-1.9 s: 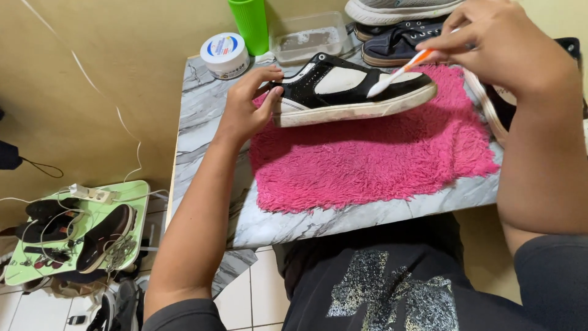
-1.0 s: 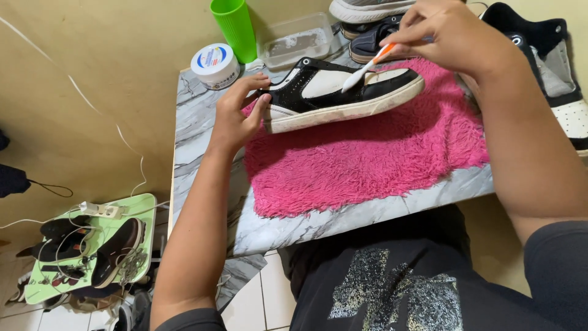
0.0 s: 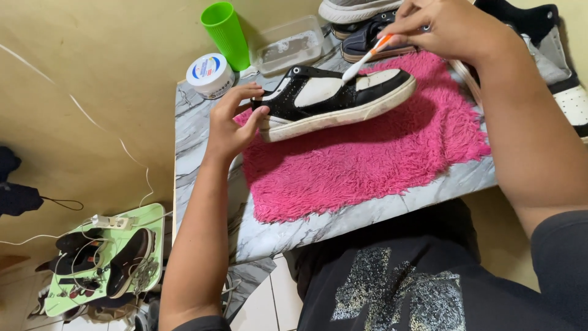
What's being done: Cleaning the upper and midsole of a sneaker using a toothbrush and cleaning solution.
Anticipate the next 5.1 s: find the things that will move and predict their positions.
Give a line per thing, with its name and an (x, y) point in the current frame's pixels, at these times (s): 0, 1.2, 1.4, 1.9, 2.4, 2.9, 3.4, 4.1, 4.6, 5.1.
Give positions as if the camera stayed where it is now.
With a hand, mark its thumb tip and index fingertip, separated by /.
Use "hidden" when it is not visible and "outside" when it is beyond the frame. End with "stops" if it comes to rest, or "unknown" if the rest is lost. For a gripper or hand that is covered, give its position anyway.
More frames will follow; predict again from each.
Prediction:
black and white sneaker: (329, 99) (339, 123) stops
orange and white toothbrush: (382, 42) (384, 77) (371, 75) (356, 71) (345, 69) (345, 83) (351, 102) (350, 113) (371, 115) (397, 115)
left hand: (265, 106)/(262, 95) (290, 121)/(287, 102) (289, 122)/(288, 105) (291, 119)/(292, 107) (290, 117)/(290, 117) (293, 123)/(289, 121) stops
right hand: (393, 44)/(382, 35) (399, 76)/(380, 71) (383, 76)/(366, 69) (364, 70)/(351, 64) (357, 70)/(342, 61) (360, 79)/(344, 77) (362, 109)/(357, 104) (360, 122)/(369, 117) (379, 127)/(390, 123) (407, 125)/(420, 126)

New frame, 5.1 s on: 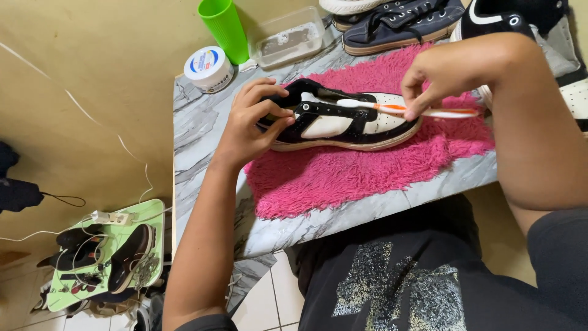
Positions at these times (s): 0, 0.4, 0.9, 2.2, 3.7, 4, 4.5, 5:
orange and white toothbrush: (399, 109) (396, 89) (368, 82) (358, 85) (372, 68) (373, 66) (357, 80) (365, 89)
right hand: (409, 120)/(422, 121) (407, 90)/(394, 88) (379, 77)/(357, 74) (349, 46)/(350, 51) (370, 13)/(372, 15) (372, 8)/outside (356, 46)/(356, 47) (351, 62)/(357, 64)

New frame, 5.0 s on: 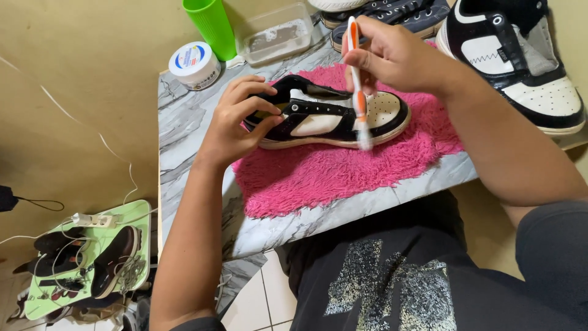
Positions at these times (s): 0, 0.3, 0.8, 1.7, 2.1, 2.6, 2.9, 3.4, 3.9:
orange and white toothbrush: (357, 85) (352, 87) (377, 77) (381, 64) (364, 75) (371, 65) (367, 67) (370, 22) (302, 11)
right hand: (344, 57)/(349, 59) (340, 60)/(347, 63) (356, 47)/(361, 55) (370, 5)/(372, 55) (355, 31)/(355, 39) (373, 2)/(367, 41) (367, 9)/(359, 53) outside outside

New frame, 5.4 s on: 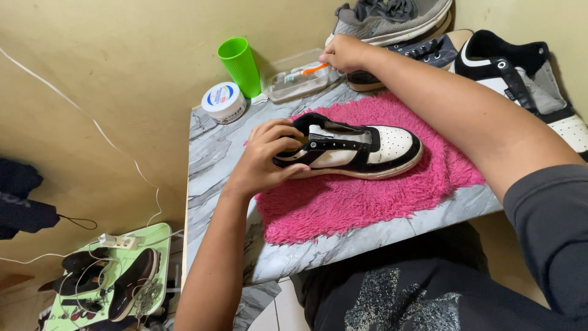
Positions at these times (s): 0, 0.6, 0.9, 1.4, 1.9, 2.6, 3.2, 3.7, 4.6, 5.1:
black and white sneaker: (344, 150) (335, 147) (308, 134) (307, 145) stops
orange and white toothbrush: (320, 67) (322, 67) (320, 62) (320, 60) (330, 70) (368, 107) (364, 115) (369, 101) (344, 128) (354, 125)
left hand: (310, 170)/(300, 150) (297, 150)/(288, 142) (271, 136)/(260, 131) (283, 147)/(277, 125) (294, 146)/(294, 136) stops
right hand: (319, 58)/(329, 70) (323, 57)/(332, 65) (321, 52)/(334, 62) (333, 59)/(334, 64) (358, 74)/(348, 75) (374, 98)/(375, 111) (363, 107)/(371, 110) (370, 91)/(376, 92) (342, 124)/(346, 111) (355, 123)/(352, 110)

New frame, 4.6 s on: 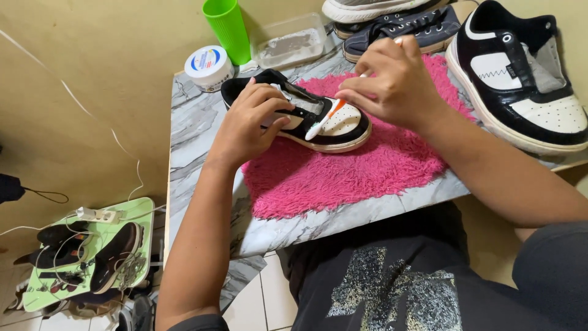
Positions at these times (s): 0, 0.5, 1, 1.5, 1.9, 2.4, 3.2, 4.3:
orange and white toothbrush: (342, 102) (353, 99) (392, 85) (388, 85) (377, 78) (372, 74) (381, 79) (373, 75)
right hand: (340, 98)/(345, 84) (354, 97)/(352, 83) (395, 76)/(389, 71) (394, 76)/(389, 72) (380, 71)/(378, 67) (372, 62)/(373, 68) (381, 67)/(378, 71) (374, 64)/(376, 68)

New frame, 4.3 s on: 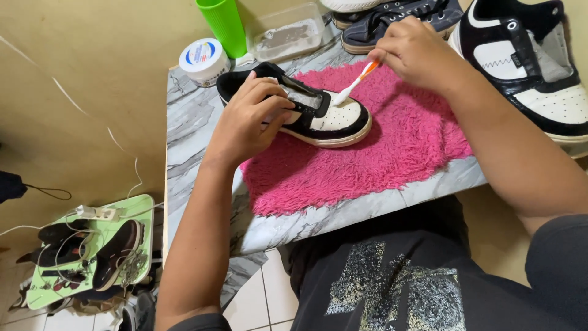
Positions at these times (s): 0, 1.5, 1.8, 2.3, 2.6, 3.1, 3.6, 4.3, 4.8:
orange and white toothbrush: (371, 67) (360, 70) (358, 81) (360, 81) (359, 87) (368, 81) (373, 77) (361, 81) (368, 67)
right hand: (372, 56)/(375, 60) (362, 61)/(358, 64) (358, 71)/(357, 75) (361, 70)/(359, 72) (360, 79)/(357, 81) (369, 75)/(370, 70) (374, 68)/(374, 65) (360, 75)/(362, 71) (367, 57)/(371, 62)

